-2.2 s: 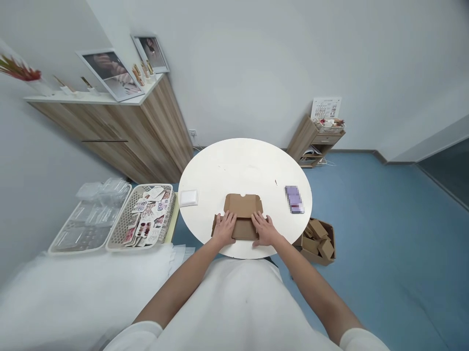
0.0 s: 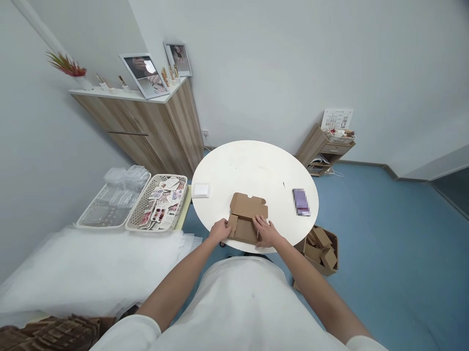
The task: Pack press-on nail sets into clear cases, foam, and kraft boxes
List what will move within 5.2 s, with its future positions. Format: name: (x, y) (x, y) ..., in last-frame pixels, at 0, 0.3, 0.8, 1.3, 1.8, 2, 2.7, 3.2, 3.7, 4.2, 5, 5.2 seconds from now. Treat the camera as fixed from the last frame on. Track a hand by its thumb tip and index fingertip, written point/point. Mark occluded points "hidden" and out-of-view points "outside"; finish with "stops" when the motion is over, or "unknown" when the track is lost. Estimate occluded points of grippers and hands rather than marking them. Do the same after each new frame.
kraft cardboard mailer box: (247, 219) (246, 219) (248, 219) (248, 218) (251, 215) (253, 213) (259, 212) (263, 207) (271, 197) stops
left hand: (229, 227)/(229, 226) (230, 222)/(228, 225) (229, 223)/(229, 222) (235, 244)/(237, 213) (241, 240)/(239, 210) (247, 240)/(241, 211) (259, 239)/(249, 211) (261, 228)/(243, 209) (260, 208)/(257, 207) (259, 212)/(252, 208) (212, 206)/(207, 202) (198, 196)/(192, 189)
right hand: (257, 249)/(252, 219) (256, 249)/(251, 220) (256, 249)/(252, 221) (260, 247)/(253, 219) (273, 238)/(283, 222) (276, 229)/(280, 223) (274, 225)/(275, 226) (276, 222)/(278, 218) (287, 213)/(282, 211) (286, 215)/(284, 211) (233, 218)/(233, 214) (214, 200)/(216, 198)

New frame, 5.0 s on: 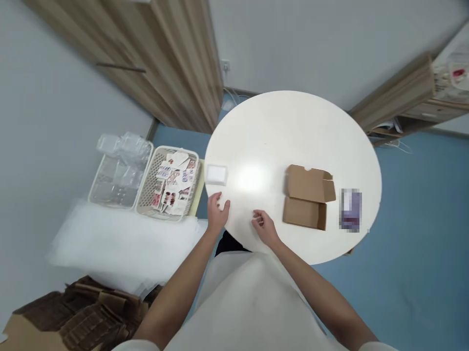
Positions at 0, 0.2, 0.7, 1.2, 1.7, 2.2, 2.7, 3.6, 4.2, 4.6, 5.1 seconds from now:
kraft cardboard mailer box: (307, 199) (307, 199) (307, 199) (307, 199) (307, 199) (308, 197) (305, 197) (302, 211) (297, 220) stops
white foam-wrapped nail case: (216, 175) (216, 175) (228, 184) (301, 204) (294, 203) (287, 204) (287, 204) (287, 204) hidden hidden hidden
left hand: (229, 201)/(223, 193) (213, 184)/(205, 173) (220, 186)/(219, 177) (302, 216)/(300, 199) (305, 227)/(298, 220) (304, 218)/(298, 200) (295, 185)/(288, 184) (279, 198)/(286, 197) (293, 227)/(286, 219) (292, 236)/(286, 224) (285, 246)/(281, 222)
right hand: (255, 220)/(254, 212) (233, 193)/(235, 187) (233, 189)/(236, 187) (315, 214)/(314, 209) (305, 221)/(302, 215) (320, 216)/(318, 205) (346, 196)/(324, 194) (347, 211)/(324, 202) (317, 233)/(314, 221) (308, 239)/(308, 225) (306, 247)/(316, 224)

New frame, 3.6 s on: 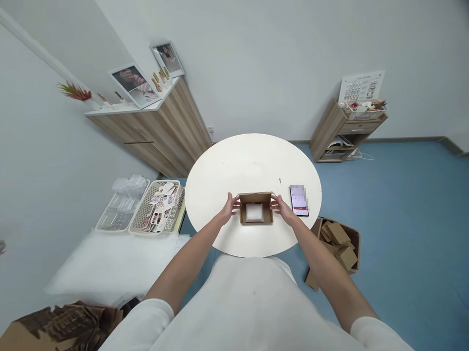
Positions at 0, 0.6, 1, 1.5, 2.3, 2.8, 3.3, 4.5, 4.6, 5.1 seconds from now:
kraft cardboard mailer box: (256, 208) (254, 216) (255, 215) (255, 216) (255, 211) (252, 212) (248, 217) (249, 224) (249, 222) (254, 232)
left hand: (228, 195)/(241, 198) (243, 216)/(243, 215) (248, 226)/(246, 221) (246, 239)/(242, 220) (238, 213)/(237, 206) (235, 215)/(235, 206) (236, 213)/(233, 211) (227, 229)/(222, 218) (229, 230)/(224, 219) (231, 225)/(228, 217)
right hand: (280, 196)/(270, 196) (268, 221)/(267, 214) (265, 230)/(265, 219) (267, 239)/(270, 216) (269, 204)/(266, 211) (268, 206)/(264, 212) (267, 213)/(265, 210) (254, 232)/(259, 223) (252, 234)/(259, 225) (255, 238)/(264, 230)

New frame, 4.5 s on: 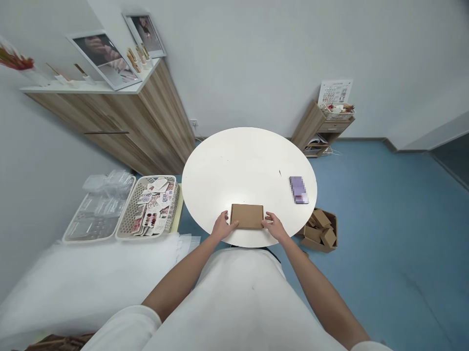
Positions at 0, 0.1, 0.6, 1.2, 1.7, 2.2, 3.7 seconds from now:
kraft cardboard mailer box: (247, 216) (247, 215) (252, 225) (279, 233) (337, 231) (336, 201) (336, 201)
left hand: (237, 222)/(227, 211) (238, 222)/(230, 212) (240, 217)/(234, 210) (288, 216)/(281, 212) (370, 214)/(362, 210) (349, 225)/(340, 219) (219, 238)/(214, 234)
right hand: (263, 221)/(266, 213) (262, 224)/(265, 215) (265, 227)/(271, 219) (313, 231)/(312, 224) (388, 238)/(391, 234) (355, 243)/(356, 235) (234, 219)/(232, 218)

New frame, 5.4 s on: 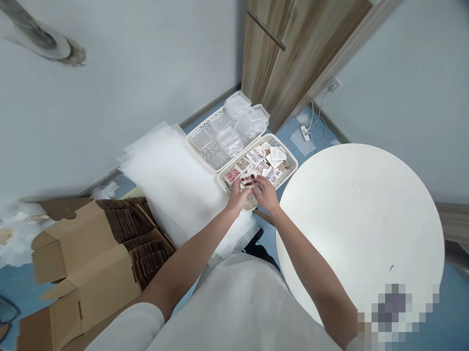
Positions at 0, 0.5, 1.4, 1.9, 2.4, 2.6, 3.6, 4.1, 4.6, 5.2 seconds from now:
card of dark red press-on nails: (248, 181) (287, 213) (340, 281) (334, 267) (325, 260) (326, 267) (314, 249) (292, 217) (294, 219) (295, 206)
left hand: (249, 190)/(245, 177) (281, 221)/(276, 202) (351, 281)/(352, 263) (329, 266)/(323, 257) (330, 255)/(323, 246) (332, 258)/(326, 248) (305, 258)/(314, 237) (287, 223)/(290, 209) (285, 227)/(291, 214) (281, 221)/(290, 210)
right hand: (253, 188)/(252, 179) (300, 227)/(298, 214) (360, 289)/(352, 277) (357, 287)/(349, 278) (328, 284)/(342, 270) (326, 288)/(339, 274) (316, 265)/(320, 249) (292, 227)/(296, 216) (290, 231)/(296, 220) (283, 224)/(289, 214)

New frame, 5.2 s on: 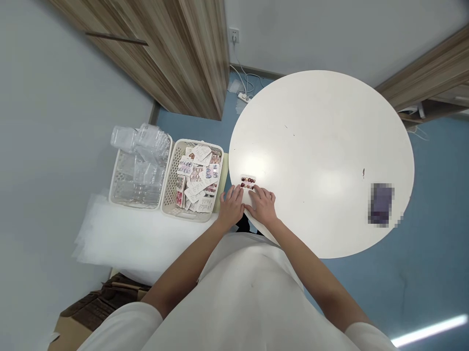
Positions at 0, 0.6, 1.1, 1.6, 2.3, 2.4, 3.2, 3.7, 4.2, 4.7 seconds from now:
clear plastic nail case: hidden hidden hidden hidden hidden hidden (117, 196) (123, 194) (116, 209) (176, 272)
left hand: (243, 204)/(245, 190) (242, 203)/(243, 187) (253, 226)/(249, 210) (254, 265)/(244, 246) (200, 301)/(193, 282) (195, 296)/(188, 277) (106, 208)/(124, 200) (103, 202)/(120, 190) (109, 233)/(119, 218) (172, 268)/(172, 255)
right hand: (246, 206)/(248, 193) (247, 202)/(250, 189) (273, 225)/(269, 215) (268, 258)/(263, 251) (199, 293)/(200, 281) (195, 286)/(197, 274) (128, 198)/(119, 191) (129, 196)/(126, 187) (135, 213)/(121, 202) (187, 274)/(181, 265)

